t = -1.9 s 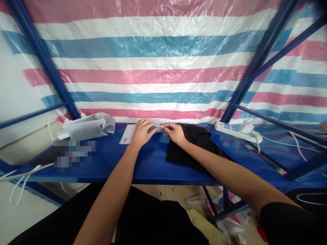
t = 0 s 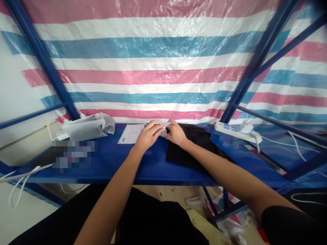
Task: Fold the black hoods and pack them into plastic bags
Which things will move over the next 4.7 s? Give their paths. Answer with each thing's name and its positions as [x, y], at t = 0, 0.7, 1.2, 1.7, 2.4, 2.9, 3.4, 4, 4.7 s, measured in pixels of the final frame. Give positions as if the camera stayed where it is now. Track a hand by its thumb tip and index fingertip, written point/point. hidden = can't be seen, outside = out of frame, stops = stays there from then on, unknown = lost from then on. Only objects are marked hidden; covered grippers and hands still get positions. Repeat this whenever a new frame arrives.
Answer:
frosted plastic zip bag: [159, 129] [163, 125] [161, 126] [156, 127] [138, 126] [133, 131] [135, 132] [130, 133] [130, 133]
black fabric hood: [162, 131] [162, 126] [162, 125] [164, 128] [166, 135] [165, 138] [166, 136] [163, 130] [158, 128]
left hand: [162, 130]/[164, 126] [151, 122]/[153, 128] [151, 125]/[150, 134] [145, 123]/[146, 129] [129, 119]/[131, 123] [125, 132]/[126, 130] [143, 133]/[137, 128] [158, 132]/[156, 124] [150, 117]/[150, 121]
right hand: [164, 132]/[163, 128] [160, 130]/[160, 128] [160, 129]/[160, 130] [165, 131]/[164, 129] [171, 132]/[169, 135] [171, 131]/[169, 133] [171, 123]/[166, 132] [170, 127]/[167, 130] [164, 130]/[166, 122]

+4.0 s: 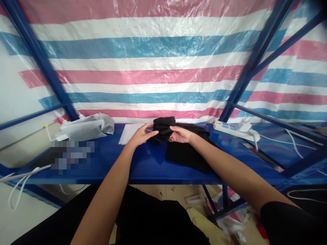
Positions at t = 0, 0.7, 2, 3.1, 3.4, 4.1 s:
frosted plastic zip bag: [130, 133] [130, 133] [130, 133] [132, 134] [132, 135] [122, 136]
black fabric hood: [162, 129] [157, 127] [193, 142] stops
left hand: [157, 132]/[156, 123] [149, 117]/[149, 121] [159, 114]/[159, 115] [142, 132]/[137, 130] [142, 132]/[137, 131] [113, 126]/[107, 123]
right hand: [169, 127]/[166, 130] [163, 129]/[166, 121] [198, 120]/[202, 118] [150, 135]/[141, 130] [151, 135]/[142, 132] [153, 133]/[148, 129]

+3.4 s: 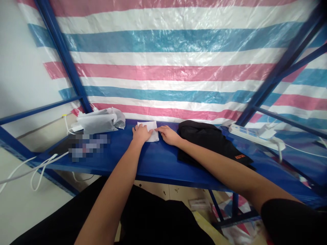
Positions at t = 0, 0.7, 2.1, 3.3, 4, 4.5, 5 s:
frosted plastic zip bag: [148, 131] [140, 131] stops
frosted plastic zip bag: [118, 119] [117, 118] [163, 125] [166, 125] [171, 127] stops
black fabric hood with orange logo: hidden hidden [164, 126] [166, 126] [174, 128] [172, 129] [171, 128]
left hand: [153, 129]/[147, 128] [125, 121]/[119, 117] [151, 119]/[153, 118] [150, 120]/[152, 120] [171, 127]/[173, 126] [175, 131]/[178, 128] [166, 120]/[161, 129]
right hand: [162, 133]/[153, 130] [164, 131]/[159, 127] [175, 122]/[176, 121] [183, 123]/[182, 120] [177, 126]/[173, 125] [175, 133]/[172, 127] [172, 129]/[171, 125]

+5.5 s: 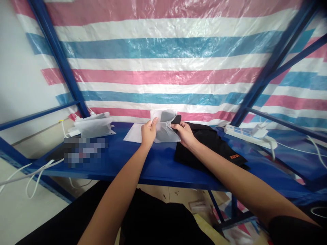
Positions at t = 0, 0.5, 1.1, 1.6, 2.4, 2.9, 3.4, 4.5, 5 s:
frosted plastic zip bag: [165, 126] [162, 126] [161, 121] [155, 119] [138, 126] [138, 126] [131, 128] [139, 132] [139, 133]
black fabric hood with orange logo: [169, 127] [170, 127] [170, 124] [174, 130] [172, 130] [172, 129] [172, 130] [170, 129] [164, 134]
left hand: [157, 119]/[153, 130] [155, 118]/[148, 128] [151, 116]/[149, 126] [145, 116]/[140, 127] [133, 121]/[133, 119] [133, 123]/[136, 122] [124, 122]/[123, 119] [145, 127]/[143, 125] [153, 125]/[155, 126]
right hand: [170, 126]/[171, 124] [172, 126]/[174, 125] [172, 124]/[171, 120] [178, 122]/[175, 125] [176, 125]/[174, 127] [177, 125]/[174, 127] [176, 124]/[174, 126] [174, 122]/[173, 128] [169, 128]/[164, 127]

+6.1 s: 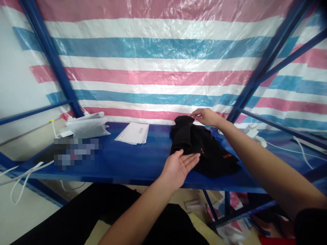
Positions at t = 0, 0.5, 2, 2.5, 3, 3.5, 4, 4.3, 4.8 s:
frosted plastic zip bag: [133, 133] [133, 133] [133, 133] [137, 132] [140, 133] [138, 138] stops
black fabric hood with orange logo: [189, 139] [197, 139] [203, 146] [201, 142] stops
frosted plastic zip bag: hidden hidden hidden [92, 122] [92, 122] [92, 122] [128, 123] [151, 123] [152, 125]
left hand: [183, 151]/[191, 149] [210, 150]/[208, 142] [182, 152]/[176, 141] [129, 128]/[123, 128] [134, 132]/[130, 127] [116, 126]/[110, 122] unknown
right hand: [193, 118]/[190, 117] [192, 120]/[190, 121] [208, 132]/[205, 126] [155, 136]/[150, 129] [153, 138]/[146, 134] [152, 139]/[147, 132] [152, 137]/[148, 129] [151, 129]/[156, 118] [157, 124]/[160, 120]

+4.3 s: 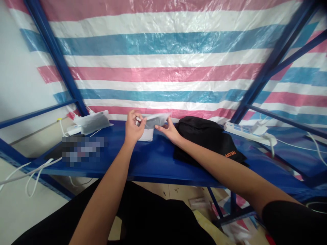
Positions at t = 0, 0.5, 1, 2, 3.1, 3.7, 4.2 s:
frosted plastic zip bag: [155, 121] [156, 122] [157, 125] [155, 124] [160, 129] [158, 124] [157, 122]
black fabric hood: [154, 122] [155, 123] [159, 126] [155, 125] [162, 128] [164, 124] [161, 121]
left hand: [145, 118]/[139, 111] [147, 119]/[147, 119] [153, 123]/[152, 122] [144, 116]/[142, 117] [158, 129]/[159, 128] [158, 125]/[154, 114] [148, 117]/[145, 127]
right hand: [156, 127]/[160, 116] [161, 122]/[164, 118] [158, 127]/[157, 117] [172, 120]/[171, 120] [166, 128]/[161, 125] [165, 129]/[165, 122] [164, 124]/[164, 122]

